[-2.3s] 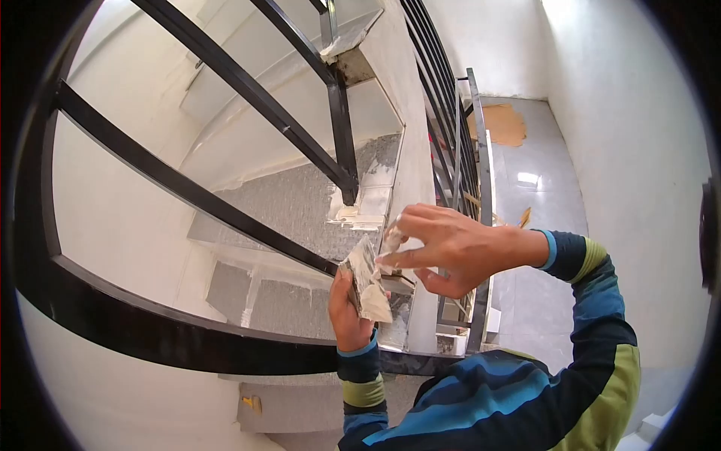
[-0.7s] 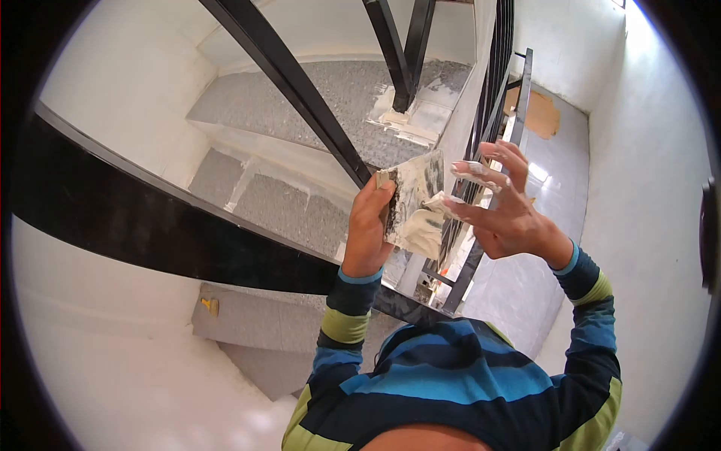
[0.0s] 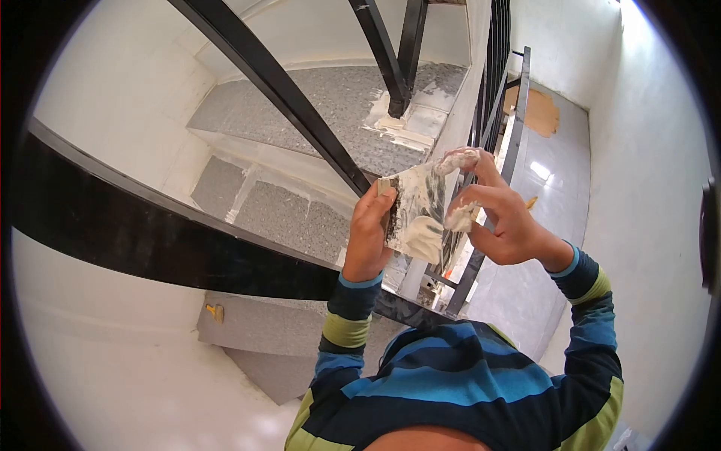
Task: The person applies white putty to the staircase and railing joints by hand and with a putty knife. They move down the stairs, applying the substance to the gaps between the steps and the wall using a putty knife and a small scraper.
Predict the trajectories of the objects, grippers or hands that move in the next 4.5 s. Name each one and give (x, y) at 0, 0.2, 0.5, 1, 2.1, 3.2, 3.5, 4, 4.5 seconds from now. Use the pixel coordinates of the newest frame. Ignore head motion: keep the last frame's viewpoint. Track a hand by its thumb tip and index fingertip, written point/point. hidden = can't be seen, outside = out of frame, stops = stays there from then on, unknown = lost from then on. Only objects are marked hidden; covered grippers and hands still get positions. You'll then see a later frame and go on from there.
putty-covered metal scraper: (415, 211) (413, 213) (417, 214) (413, 211) (393, 201) (395, 203) (398, 203) (397, 204) (394, 209)
left hand: (391, 187)/(406, 171) (387, 186)/(406, 169) (393, 188)/(411, 175) (387, 185)/(406, 171) (366, 185)/(386, 168) (368, 186)/(387, 167) (372, 185)/(391, 168) stops
right hand: (480, 224)/(444, 206) (461, 211)/(434, 196) (490, 205)/(454, 194) (474, 219)/(448, 208) outside outside outside outside (455, 88)/(451, 35)

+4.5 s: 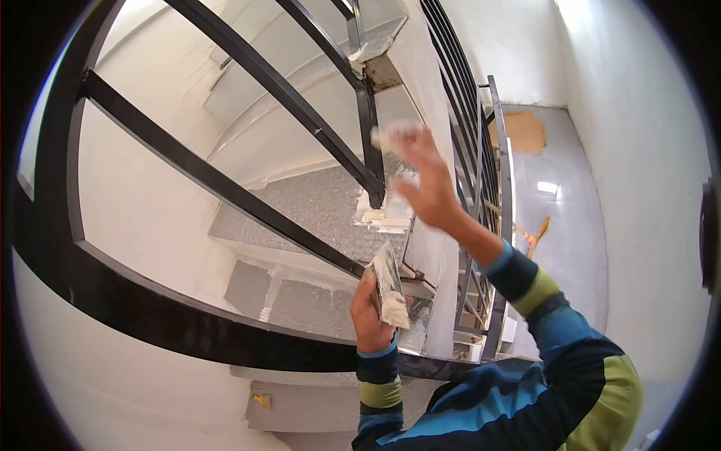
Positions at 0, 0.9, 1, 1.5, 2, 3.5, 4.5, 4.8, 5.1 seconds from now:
putty-covered metal scraper: (388, 286) (387, 284) (388, 285) (388, 287) (387, 288) (407, 288) (405, 288) (392, 282) (390, 284)
left hand: (364, 273)/(381, 256) (365, 272)/(382, 264) (367, 273)/(382, 260) (367, 272)/(382, 257) (364, 273)/(380, 259) (381, 271)/(393, 260) (378, 274)/(392, 257) (368, 272)/(381, 254) (361, 275)/(372, 256)
right hand: (400, 179)/(380, 137) (365, 94)/(372, 66) (361, 92)/(367, 65) (354, 89)/(361, 69) (339, 82)/(352, 72) (458, 293)/(424, 296) (458, 276)/(423, 278) (435, 271)/(417, 254) (380, 114)/(386, 88)

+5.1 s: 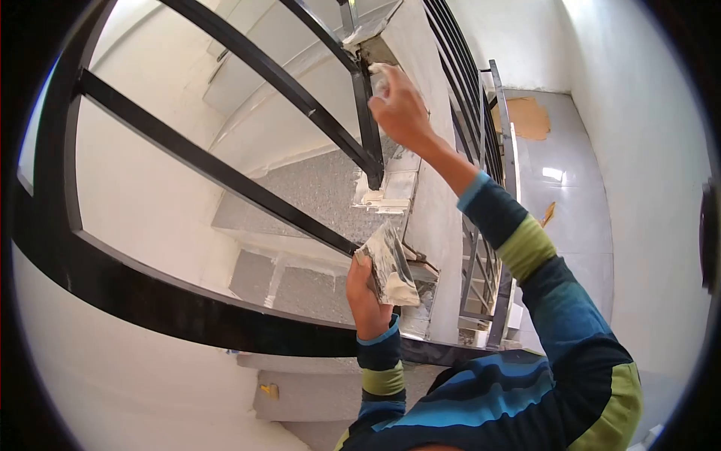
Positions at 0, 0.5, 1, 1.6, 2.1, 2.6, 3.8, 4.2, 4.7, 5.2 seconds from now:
putty-covered metal scraper: (390, 266) (389, 267) (391, 268) (391, 269) (390, 268) (393, 270) (403, 281) (385, 356) (378, 416) (361, 425)
left hand: (360, 257)/(371, 238) (360, 257)/(370, 240) (363, 257)/(374, 240) (363, 258)/(373, 240) (360, 258)/(373, 240) (363, 261)/(377, 240) (376, 261)/(395, 242) (351, 331)/(376, 313) (358, 399)/(376, 384) (339, 410)/(356, 401)
right hand: (375, 94)/(380, 68) (349, 77)/(365, 51) (358, 76)/(364, 54) (355, 76)/(362, 57) (353, 75)/(357, 56) (374, 70)/(355, 46) (450, 302)/(392, 278) (481, 352)/(462, 327) (238, 347)/(219, 289) (220, 334)/(223, 254)

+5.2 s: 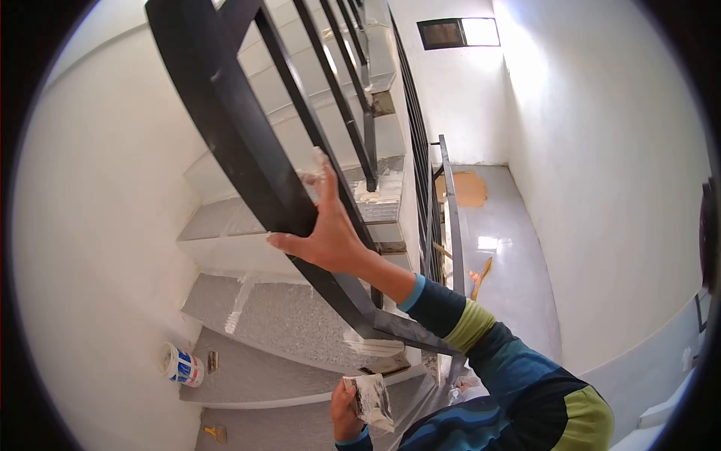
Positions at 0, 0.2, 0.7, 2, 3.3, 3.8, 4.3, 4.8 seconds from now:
putty-covered metal scraper: (371, 400) (385, 394) (367, 372) hidden outside outside outside outside
left hand: (346, 384)/(360, 376) (365, 377)/(376, 368) (348, 358)/(360, 361) (330, 402)/(337, 401) outside outside outside outside
right hand: (273, 233)/(327, 150) (276, 236)/(318, 153) (292, 234)/(314, 154) (278, 236)/(307, 169) (285, 204)/(294, 177) (282, 208)/(292, 188) (285, 205)/(295, 181) (292, 204)/(316, 154)

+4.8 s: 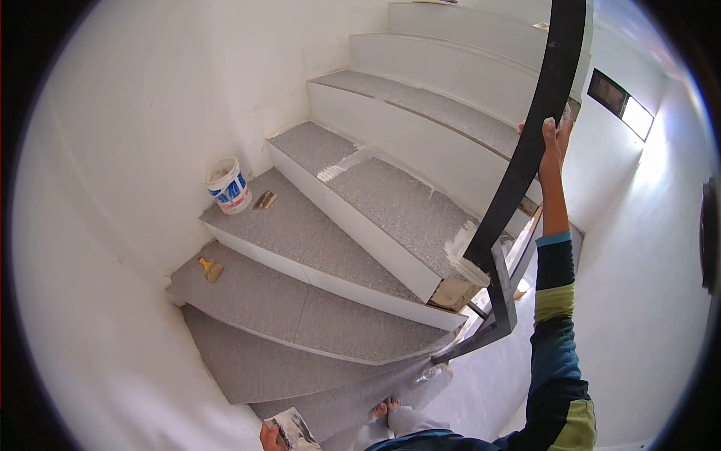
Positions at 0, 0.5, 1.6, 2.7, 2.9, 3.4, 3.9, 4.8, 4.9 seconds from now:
putty-covered metal scraper: (294, 432) (294, 450) (243, 424) (177, 290) (167, 269) (148, 330) (156, 310) (171, 323) (169, 324)
left hand: (282, 436)/(270, 421) (270, 444)/(276, 437) (222, 421)/(225, 413) (166, 281)/(174, 277) (156, 260)/(164, 260) (137, 323)/(142, 324) (146, 303)/(153, 305) (160, 318)/(165, 320) (159, 319)/(164, 322)
right hand: (545, 115)/(556, 102) (539, 115)/(533, 107) (578, 127)/(547, 109) (586, 153)/(583, 160) (587, 168)/(588, 176) (589, 191)/(596, 194) (466, 276)/(488, 271) (194, 212)/(222, 185) (193, 217)/(217, 185)

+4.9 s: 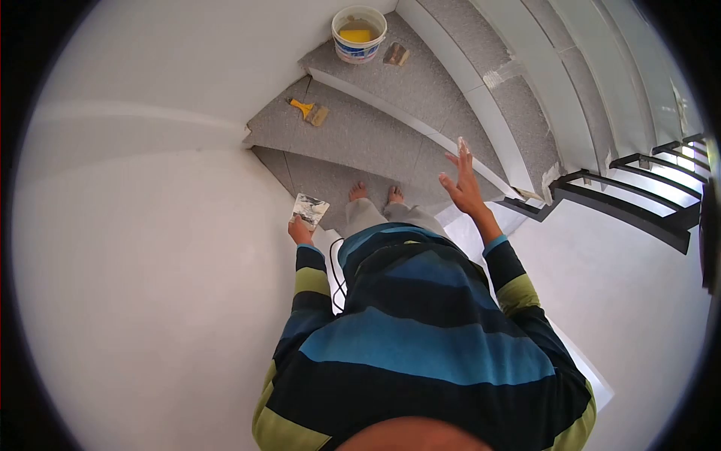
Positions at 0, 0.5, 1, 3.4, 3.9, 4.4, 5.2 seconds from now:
putty-covered metal scraper: (309, 211) (311, 208) (307, 214) hidden hidden (302, 201) (287, 222)
right hand: (439, 173)/(461, 139) (434, 185)/(453, 150) (427, 190)/(442, 155) unknown

